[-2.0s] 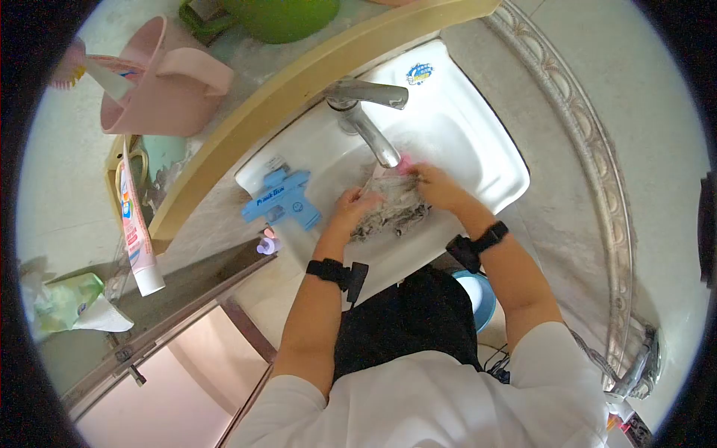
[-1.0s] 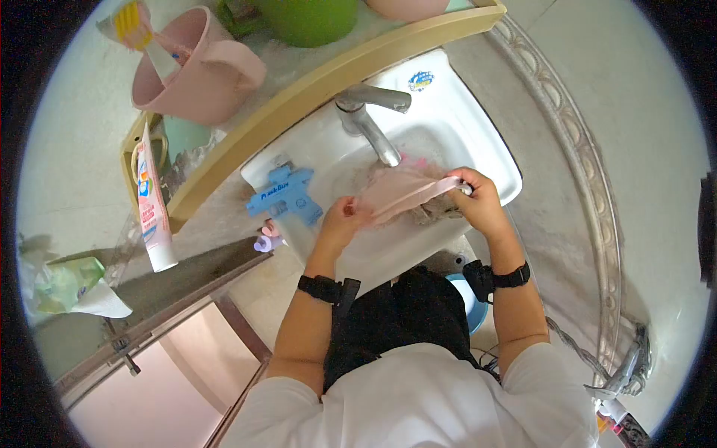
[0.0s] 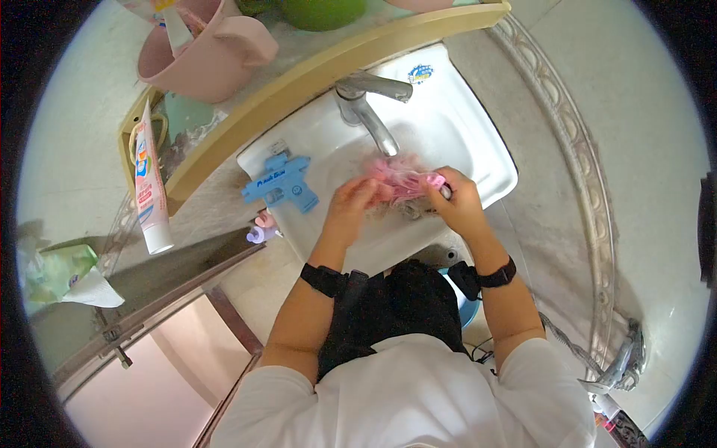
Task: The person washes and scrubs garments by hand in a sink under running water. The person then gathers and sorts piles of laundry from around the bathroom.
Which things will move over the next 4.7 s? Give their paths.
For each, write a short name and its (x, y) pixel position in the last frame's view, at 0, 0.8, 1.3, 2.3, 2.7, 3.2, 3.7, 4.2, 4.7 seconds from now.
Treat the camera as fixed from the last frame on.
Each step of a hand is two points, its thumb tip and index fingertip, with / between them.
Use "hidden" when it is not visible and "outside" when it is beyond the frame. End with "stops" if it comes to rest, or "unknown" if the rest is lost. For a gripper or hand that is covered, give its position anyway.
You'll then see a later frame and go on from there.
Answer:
bundle of pink and grey garments: (403, 185) (378, 189) (382, 179) (372, 172) (369, 174) (376, 195) (369, 176) (367, 169) (387, 190)
left hand: (376, 182)/(384, 178) (346, 179)/(354, 179) (356, 157)/(377, 156) (376, 198)/(371, 167) (349, 155)/(365, 154) (368, 172)/(369, 177) (372, 193)/(369, 166) (341, 162)/(355, 159) (374, 178)/(374, 173)
right hand: (422, 189)/(427, 181) (396, 148)/(404, 134) (353, 199)/(357, 186) (392, 168)/(392, 160) (357, 189)/(354, 176) (382, 156)/(388, 160) (387, 177)/(387, 160) (346, 186)/(343, 172) (394, 150)/(404, 146)

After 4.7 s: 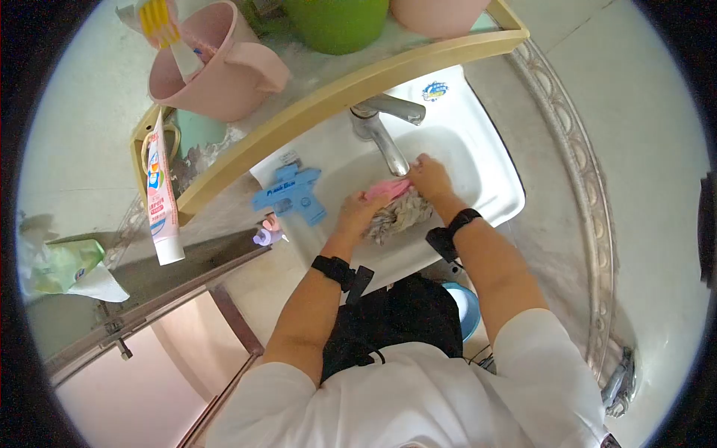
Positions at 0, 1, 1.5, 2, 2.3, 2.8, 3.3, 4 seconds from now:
bundle of pink and grey garments: (394, 207) (380, 190) (398, 195) (382, 199) (377, 183) (401, 204) (419, 208) (402, 218)
left hand: (383, 194)/(383, 189) (351, 188)/(368, 184) (387, 203)/(370, 184) (360, 168)/(370, 174) (347, 180)/(372, 178) (388, 196)/(385, 190) (377, 196)/(374, 193) (400, 237)/(386, 197)
right hand: (404, 167)/(415, 163) (351, 204)/(353, 191) (410, 163)/(419, 158) (392, 175)/(393, 171) (356, 203)/(356, 192) (419, 164)/(422, 167) (447, 180)/(445, 180) (395, 231)/(406, 218)

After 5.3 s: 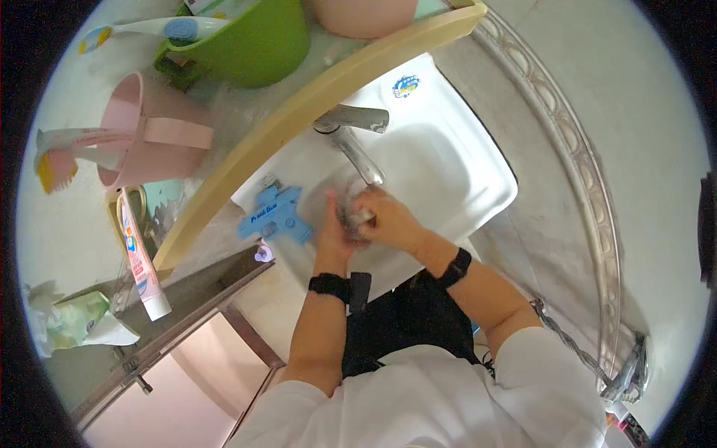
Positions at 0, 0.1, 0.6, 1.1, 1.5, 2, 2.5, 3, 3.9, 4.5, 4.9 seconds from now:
bundle of pink and grey garments: (356, 208) (359, 206) (375, 220) (369, 205) (351, 214) (368, 223) (367, 202) (357, 212) (371, 200) (364, 206) (377, 228)
left hand: (334, 192)/(353, 191) (325, 191)/(355, 183) (345, 200)/(358, 197) (368, 217)/(359, 186) (333, 192)/(358, 192) (345, 204)/(359, 199) (370, 225)/(361, 188) (323, 193)/(350, 184) (377, 229)/(365, 187) (336, 192)/(349, 185) (360, 204)/(361, 202)
right hand: (361, 220)/(357, 205) (343, 240)/(336, 224) (374, 177)/(385, 176) (380, 189)/(383, 182) (344, 231)/(337, 211) (368, 197)/(373, 189) (380, 197)/(379, 185) (342, 236)/(336, 218) (391, 195)/(389, 176) (340, 222)/(341, 208) (384, 176)/(391, 173)

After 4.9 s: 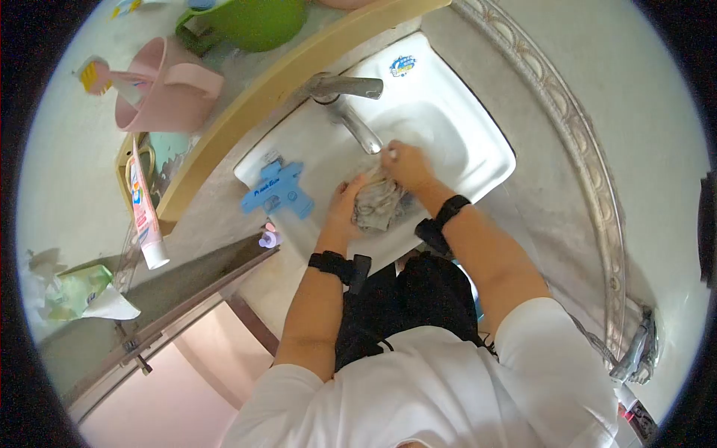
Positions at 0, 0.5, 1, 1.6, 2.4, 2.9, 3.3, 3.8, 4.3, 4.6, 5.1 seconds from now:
bundle of pink and grey garments: (378, 199) (402, 177) (389, 190) (383, 187) (376, 194) (368, 197) (391, 194) (389, 190) (380, 197) (393, 193) (396, 193)
left hand: (360, 175)/(361, 176) (349, 201)/(338, 182) (377, 209)/(359, 175) (383, 202)/(371, 172) (337, 181)/(337, 180) (329, 174)/(330, 173) (389, 191)/(384, 189) (373, 199)/(362, 187) (378, 196)/(377, 185) (355, 198)/(346, 186) (385, 216)/(379, 190)
right hand: (383, 148)/(390, 147) (417, 140)/(424, 139) (407, 143)/(409, 140) (390, 197)/(385, 152) (433, 186)/(420, 164) (413, 197)/(400, 180) (413, 198)/(406, 186) (412, 188)/(407, 157) (381, 201)/(385, 189) (422, 168)/(422, 168) (395, 172)/(400, 168)

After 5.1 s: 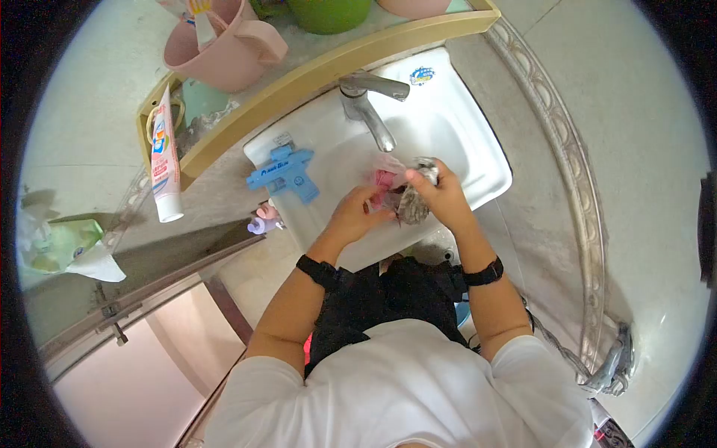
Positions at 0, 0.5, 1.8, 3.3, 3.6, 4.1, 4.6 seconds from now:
bundle of pink and grey garments: (403, 190) (415, 187) (386, 197) (376, 175) (387, 189) (378, 178) (372, 178)
left hand: (389, 211)/(386, 186) (364, 192)/(363, 186) (384, 213)/(367, 163) (357, 158)/(377, 157) (377, 171)/(375, 163) (378, 184)/(363, 162) (340, 148)/(380, 149)
right hand: (408, 170)/(411, 168) (451, 165)/(444, 164) (402, 208)/(398, 189) (358, 177)/(361, 170) (404, 155)/(407, 156) (390, 164)/(393, 156) (351, 210)/(353, 197)

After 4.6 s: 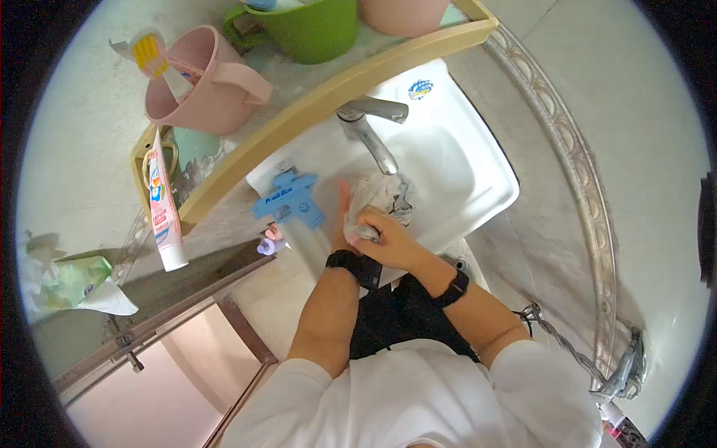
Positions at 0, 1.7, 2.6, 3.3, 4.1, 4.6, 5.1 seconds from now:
bundle of pink and grey garments: (376, 204) (373, 212) (373, 203) (397, 218) (379, 232) (361, 253) (355, 251)
left hand: (341, 175)/(382, 173) (379, 195)/(382, 184) (369, 198)/(363, 184) (381, 199)/(390, 193) (363, 216)/(381, 210) (346, 240)/(358, 231) (347, 236)/(362, 234)
right hand: (357, 238)/(358, 225) (373, 192)/(378, 181) (386, 190)/(389, 177) (405, 183)/(412, 175) (404, 205)/(400, 201) (395, 181)/(394, 179) (387, 187)/(389, 184)

